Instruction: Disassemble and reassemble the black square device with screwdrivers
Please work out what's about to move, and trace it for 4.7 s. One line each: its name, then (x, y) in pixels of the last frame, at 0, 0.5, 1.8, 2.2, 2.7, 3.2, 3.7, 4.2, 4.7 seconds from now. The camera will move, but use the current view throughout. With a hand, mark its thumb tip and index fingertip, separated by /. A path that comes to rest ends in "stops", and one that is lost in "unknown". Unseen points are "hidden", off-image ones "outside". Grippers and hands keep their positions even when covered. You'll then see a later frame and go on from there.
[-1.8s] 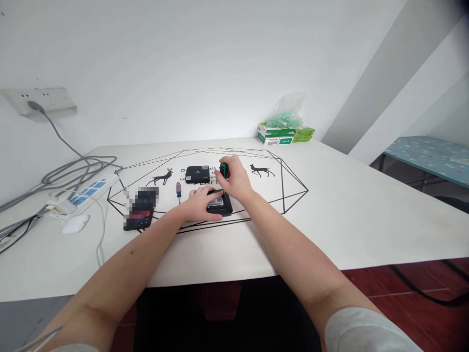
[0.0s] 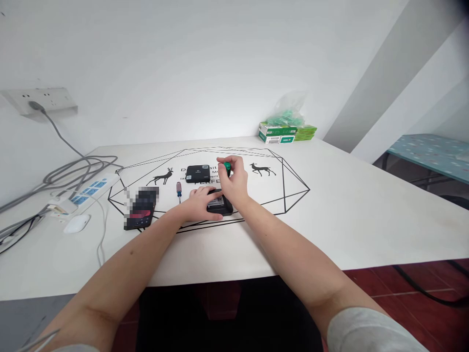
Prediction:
right hand: (220, 164)/(222, 161) (229, 168)/(220, 167) (213, 168)/(219, 160) (218, 168)/(219, 161) stops

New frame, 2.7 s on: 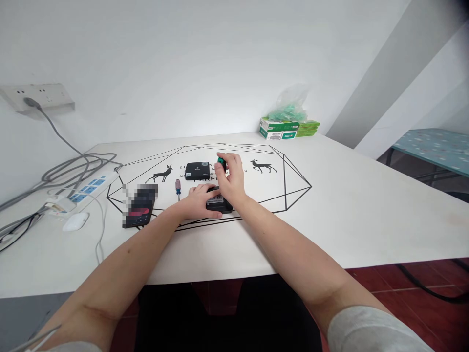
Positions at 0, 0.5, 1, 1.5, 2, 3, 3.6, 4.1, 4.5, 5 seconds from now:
left hand: (222, 217)/(224, 194) (223, 217)/(224, 193) (222, 217)/(224, 193) (222, 217)/(224, 193) (222, 218)/(225, 193) (223, 217)/(224, 191) (219, 198)/(220, 196) (213, 191)/(212, 195) (190, 183)/(194, 186) (186, 180)/(189, 180)
right hand: (217, 164)/(215, 156) (218, 164)/(216, 155) (216, 164)/(217, 155) (215, 164)/(216, 154) (217, 165)/(215, 153) (221, 161)/(223, 151) stops

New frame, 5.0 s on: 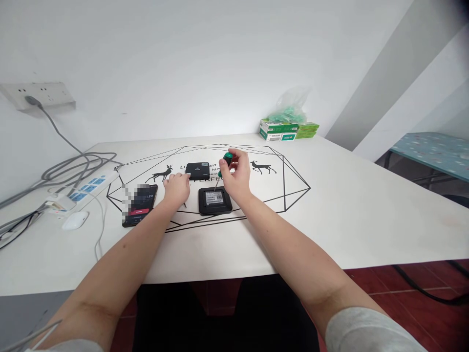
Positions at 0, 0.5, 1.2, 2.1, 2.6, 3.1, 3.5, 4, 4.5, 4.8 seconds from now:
green and black screwdriver: (224, 167) (224, 166) (220, 167) (216, 172) stops
black square device with white label: (215, 200) (218, 202) (223, 205) stops
left hand: (186, 180)/(189, 180) (201, 189)/(208, 192) (220, 225)/(216, 188) (217, 228)/(217, 184) stops
right hand: (221, 160)/(227, 151) (220, 160)/(226, 151) (216, 164)/(220, 155) (206, 170)/(213, 162) (216, 168)/(208, 162) (209, 169)/(211, 164) (212, 168)/(208, 158) (222, 164)/(209, 162) (208, 169)/(212, 159) (214, 170)/(209, 157)

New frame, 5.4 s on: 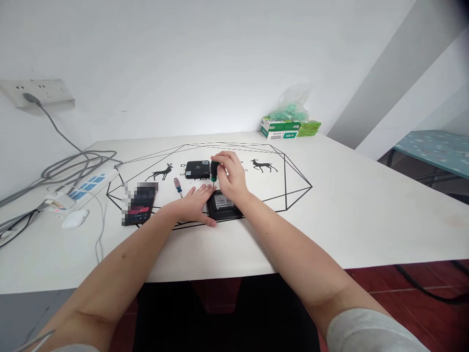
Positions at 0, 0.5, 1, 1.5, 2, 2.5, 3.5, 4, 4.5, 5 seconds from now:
right hand: (221, 165)/(209, 161) (205, 169)/(211, 157) (220, 167)/(210, 158) (213, 166)/(213, 161) (217, 167)/(211, 156) (209, 170)/(210, 159) (223, 170)/(210, 159) (208, 169)/(212, 159) (218, 168)/(207, 157) (216, 166)/(207, 160)

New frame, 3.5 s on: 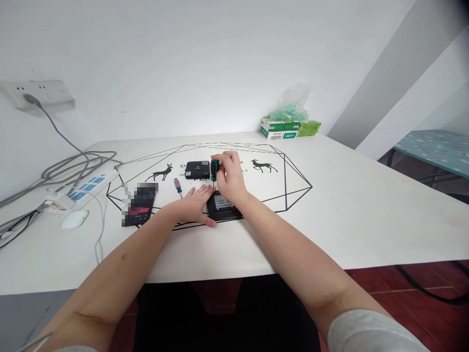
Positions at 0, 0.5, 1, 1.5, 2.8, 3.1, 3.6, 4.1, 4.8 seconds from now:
left hand: (217, 227)/(216, 184) (218, 228)/(218, 183) (218, 228)/(217, 183) (218, 228)/(217, 183) (218, 227)/(219, 183) (218, 228)/(218, 183) (217, 203)/(219, 185) (212, 194)/(214, 195) (198, 186)/(200, 190)
right hand: (222, 170)/(210, 159) (207, 169)/(212, 160) (217, 169)/(207, 158) (216, 166)/(207, 161) (209, 170)/(205, 157) (211, 170)/(206, 157) (212, 169)/(208, 157) (215, 167)/(213, 154) (216, 167)/(215, 154)

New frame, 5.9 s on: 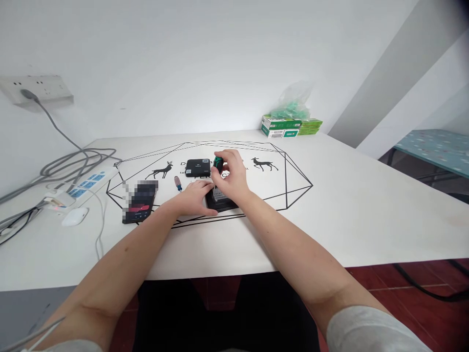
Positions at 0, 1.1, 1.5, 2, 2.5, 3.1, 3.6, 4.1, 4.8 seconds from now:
left hand: (216, 215)/(220, 186) (218, 206)/(221, 187) stops
right hand: (213, 169)/(212, 156) (207, 168)/(209, 164) (213, 166)/(207, 161) (221, 165)/(207, 165) (206, 172)/(210, 160) stops

